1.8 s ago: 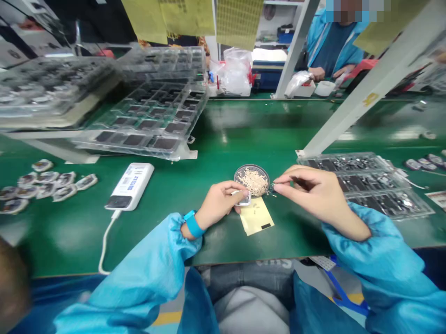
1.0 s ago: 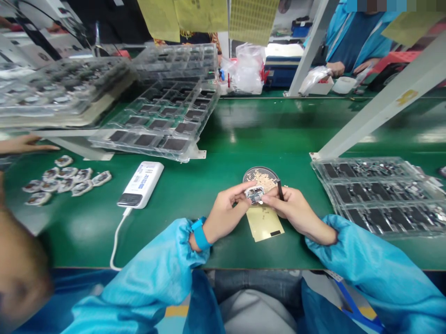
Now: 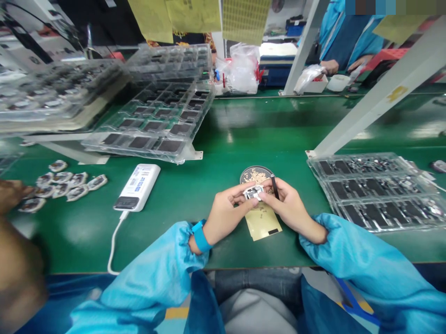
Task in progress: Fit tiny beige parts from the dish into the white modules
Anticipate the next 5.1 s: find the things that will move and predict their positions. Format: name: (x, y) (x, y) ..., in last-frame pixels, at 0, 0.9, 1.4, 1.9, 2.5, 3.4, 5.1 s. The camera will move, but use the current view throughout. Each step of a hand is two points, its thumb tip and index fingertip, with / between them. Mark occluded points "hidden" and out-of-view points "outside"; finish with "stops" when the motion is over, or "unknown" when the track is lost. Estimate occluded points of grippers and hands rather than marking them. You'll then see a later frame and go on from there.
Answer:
white module: (254, 193) (257, 196) (256, 193) (253, 194) (252, 195) (233, 165) (204, 144)
black tweezers: (275, 187) (272, 192) (274, 189) (272, 195) (271, 196) (279, 178) (280, 176)
left hand: (259, 200)/(256, 184) (260, 202)/(261, 189) (258, 199)/(262, 190) (254, 199)/(260, 190) (253, 200)/(260, 191) (231, 163)/(230, 157) unknown
right hand: (259, 194)/(261, 187) (254, 199)/(255, 195) (255, 194)/(259, 196) (262, 199)/(259, 196) (260, 200)/(258, 199) (271, 181)/(270, 181) (273, 177)/(269, 177)

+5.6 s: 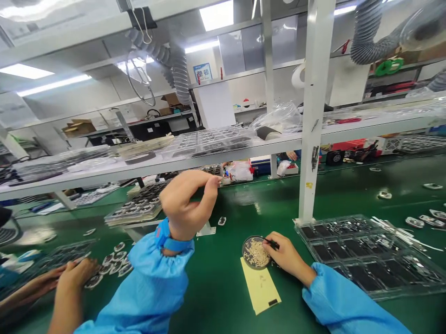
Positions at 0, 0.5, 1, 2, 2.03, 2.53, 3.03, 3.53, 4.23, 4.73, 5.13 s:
white module: hidden hidden hidden (300, 192) (300, 192) (300, 192) (280, 211) (250, 241) (245, 254) (248, 259) (251, 263)
black tweezers: (271, 244) (268, 246) (271, 243) (273, 243) (273, 243) (272, 200) hidden hidden (262, 242) (255, 243) (258, 240)
clear plastic tray with dark squares: (209, 141) (220, 137) (220, 139) (215, 140) (215, 140) (215, 140) (215, 140) hidden hidden hidden hidden
left hand: (219, 176)/(220, 180) (222, 135)/(223, 131) (227, 151)/(226, 133) (230, 213)/(234, 203) (232, 220)/(236, 210) (235, 245)/(240, 238) (235, 246)/(240, 240) (235, 240)/(242, 235) (244, 251)/(247, 243) (246, 255)/(250, 248) (248, 259)/(252, 251)
right hand: (265, 243)/(265, 246) (263, 247)/(262, 249) (265, 243)/(265, 244) (265, 242)/(265, 245) (265, 242)/(265, 245) (270, 205)/(274, 203) unknown

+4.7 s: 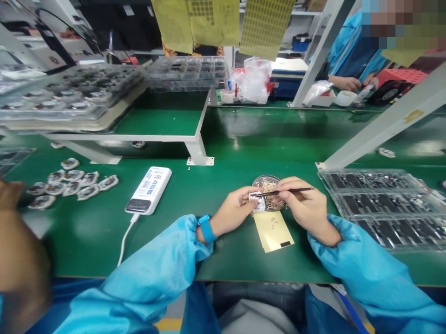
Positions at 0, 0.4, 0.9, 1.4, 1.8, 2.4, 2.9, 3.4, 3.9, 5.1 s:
black tweezers: (284, 191) (287, 187) (290, 191) (286, 191) (286, 195) (428, 210) (423, 187) (317, 172) (284, 191) (283, 194)
left hand: (263, 201)/(266, 191) (262, 203)/(265, 194) (260, 197)/(263, 190) (255, 192)/(260, 188) (252, 189)/(258, 183) (264, 203)/(259, 192) (267, 206)/(262, 200) (264, 199)/(255, 198) (251, 184)/(257, 187) (266, 206)/(264, 188)
right hand: (280, 192)/(279, 191) (289, 177)/(287, 181) (287, 189)/(286, 189) (283, 189)/(283, 190) (284, 188)/(283, 192) (411, 202)/(384, 205) (399, 198)/(407, 197) (296, 180)/(295, 179) (270, 199)/(271, 207) (268, 199)/(270, 191)

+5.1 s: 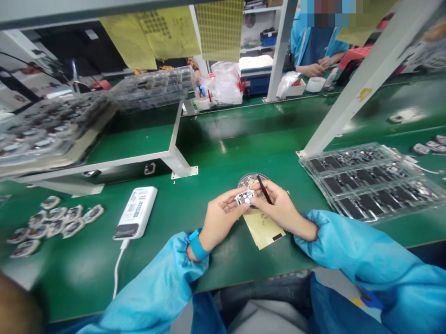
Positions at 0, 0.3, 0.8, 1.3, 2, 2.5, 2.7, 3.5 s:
white module: (245, 198) (245, 197) (248, 200) (246, 197) (243, 202) (243, 201) (243, 202) (217, 155)
black tweezers: (264, 190) (264, 190) (262, 191) (259, 189) (260, 201) (260, 200) (260, 201) (268, 179)
left hand: (249, 205)/(247, 188) (250, 205)/(248, 189) (250, 206)/(250, 193) (247, 204)/(249, 203) (243, 206)/(247, 203) (242, 205)/(245, 204) (242, 206)/(245, 206) (216, 164)/(208, 157)
right hand: (250, 199)/(252, 190) (250, 201)/(252, 192) (245, 203)/(247, 198) (244, 200)/(249, 196) (252, 205)/(246, 200) (252, 203)/(246, 199) (251, 205)/(246, 203) (262, 183)/(263, 183)

